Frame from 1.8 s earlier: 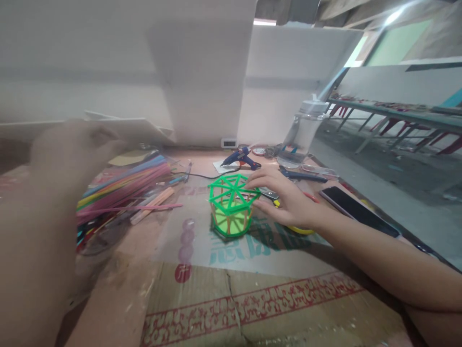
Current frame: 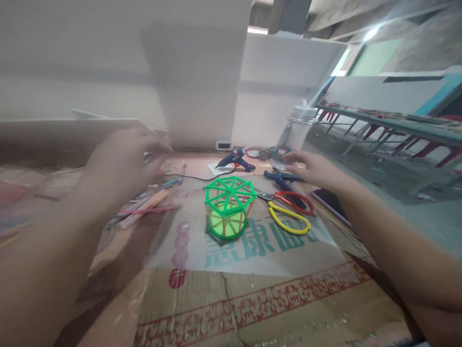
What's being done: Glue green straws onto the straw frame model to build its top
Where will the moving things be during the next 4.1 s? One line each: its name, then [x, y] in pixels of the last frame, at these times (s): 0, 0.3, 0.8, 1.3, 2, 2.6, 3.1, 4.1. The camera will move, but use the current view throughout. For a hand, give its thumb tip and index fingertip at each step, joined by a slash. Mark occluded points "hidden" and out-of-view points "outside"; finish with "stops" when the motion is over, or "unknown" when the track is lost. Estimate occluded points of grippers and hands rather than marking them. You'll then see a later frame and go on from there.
blue hot glue gun: [234, 158] [234, 158] [239, 156] [248, 154] [263, 138] [287, 166] [279, 179] [278, 182]
left hand: [172, 156]/[173, 153] [190, 175]/[199, 179] [227, 194]/[225, 201] [215, 180]/[213, 184] [233, 201]/[229, 206] [234, 207]/[229, 213] [228, 203]/[224, 208] [229, 204]/[225, 211]
right hand: [283, 167]/[281, 160] [252, 169]/[254, 154] [239, 165]/[241, 161] [243, 166]/[243, 166] [256, 154]/[254, 150] [281, 188]/[279, 188] [276, 194]/[277, 193] [276, 198]/[275, 193]

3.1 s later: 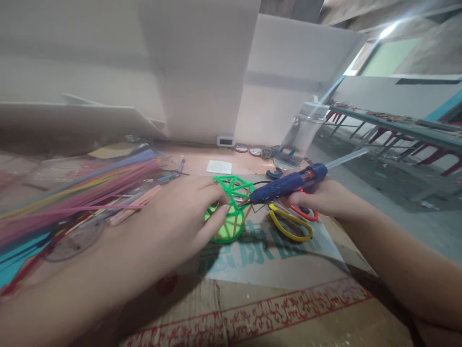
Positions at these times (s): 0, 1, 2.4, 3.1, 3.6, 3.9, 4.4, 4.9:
blue hot glue gun: [289, 185] [287, 188] [298, 173] [234, 154] stops
right hand: [279, 199]/[281, 196] [279, 202]/[278, 196] [288, 185]/[285, 193] [234, 161]/[236, 159] [260, 167]/[260, 161] [249, 207]/[244, 205] [242, 223]/[237, 228] [241, 223]/[237, 230]

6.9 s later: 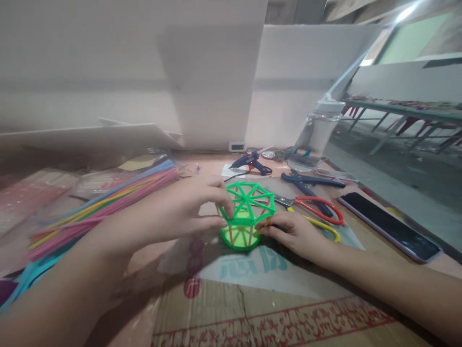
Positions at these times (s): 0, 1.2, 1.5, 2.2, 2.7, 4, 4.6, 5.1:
left hand: [226, 221]/[229, 222] [242, 225]/[244, 225] [241, 227]/[246, 218] [239, 223]/[243, 218] [240, 222]/[249, 216] [229, 199]/[231, 198] [236, 211]/[226, 218] [233, 202]/[217, 216]
right hand: [260, 228]/[256, 235] [260, 230]/[256, 236] [260, 230]/[257, 236] [261, 232]/[257, 237] [261, 232]/[257, 237] [256, 208]/[252, 210] [316, 159]/[322, 180] [259, 226]/[259, 232]

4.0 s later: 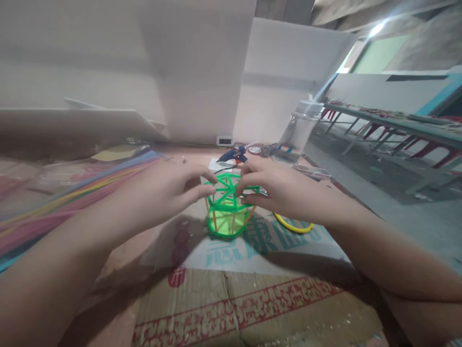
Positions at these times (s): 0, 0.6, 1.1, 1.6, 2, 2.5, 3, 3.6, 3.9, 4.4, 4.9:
left hand: [215, 189]/[218, 189] [222, 200]/[212, 208] [220, 192]/[203, 206] [181, 140]/[173, 149] [178, 156]/[181, 143] [195, 180]/[199, 182] [205, 183]/[206, 181] [201, 176]/[201, 173] [203, 173]/[205, 172] [248, 200]/[247, 201] [227, 194]/[226, 204]
right hand: [241, 197]/[238, 200] [296, 151]/[300, 171] [244, 215]/[243, 221] [245, 217]/[242, 224] [260, 196]/[261, 197] [260, 184]/[257, 176] [270, 168]/[271, 175] [279, 164]/[284, 173] [275, 171]/[281, 175] [273, 225]/[245, 199] [266, 230]/[238, 199]

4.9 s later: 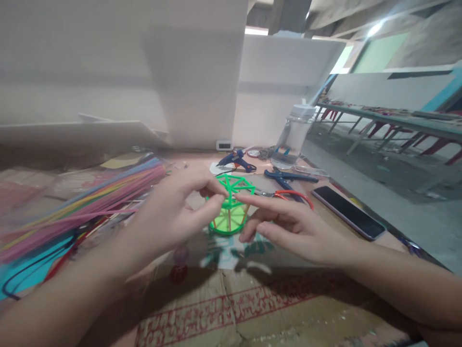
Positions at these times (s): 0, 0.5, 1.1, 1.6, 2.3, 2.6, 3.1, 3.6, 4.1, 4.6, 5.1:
green octagonal straw frame model: [230, 205] [230, 205] [231, 196] [231, 196] [230, 197] [230, 199] [226, 204] [227, 199] [227, 200] [226, 200] [220, 204]
left hand: [220, 195]/[220, 204] [188, 172]/[191, 169] [215, 199]/[215, 204] [201, 205]/[210, 192] [187, 151]/[180, 162] unknown
right hand: [256, 227]/[230, 199] [263, 178]/[261, 188] [247, 200]/[243, 202] [250, 198]/[247, 204] [251, 199]/[246, 204] [250, 199]/[246, 204] [250, 201]/[248, 208] [249, 203]/[247, 209] [248, 204]/[244, 210] [248, 203]/[246, 210] [275, 175]/[277, 177]

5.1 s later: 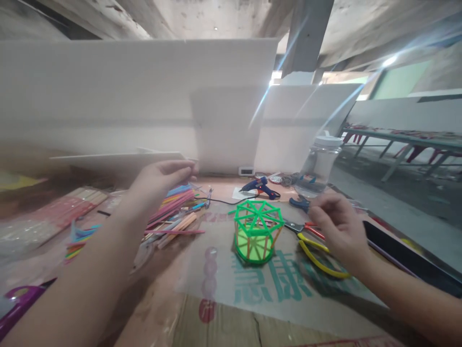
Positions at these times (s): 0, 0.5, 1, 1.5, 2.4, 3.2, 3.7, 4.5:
left hand: [195, 169]/[194, 166] [222, 178]/[221, 173] [225, 175]/[224, 159] [234, 179]/[239, 166] [239, 196]/[240, 200] [240, 194]/[244, 206] [223, 184]/[221, 193] [263, 239]/[267, 229]
right hand: [308, 208]/[309, 210] [210, 202]/[205, 199] [219, 171]/[209, 173] [228, 169]/[219, 174] [244, 204]/[218, 187] [258, 195]/[251, 199] [374, 311]/[346, 297] [276, 235]/[274, 239]

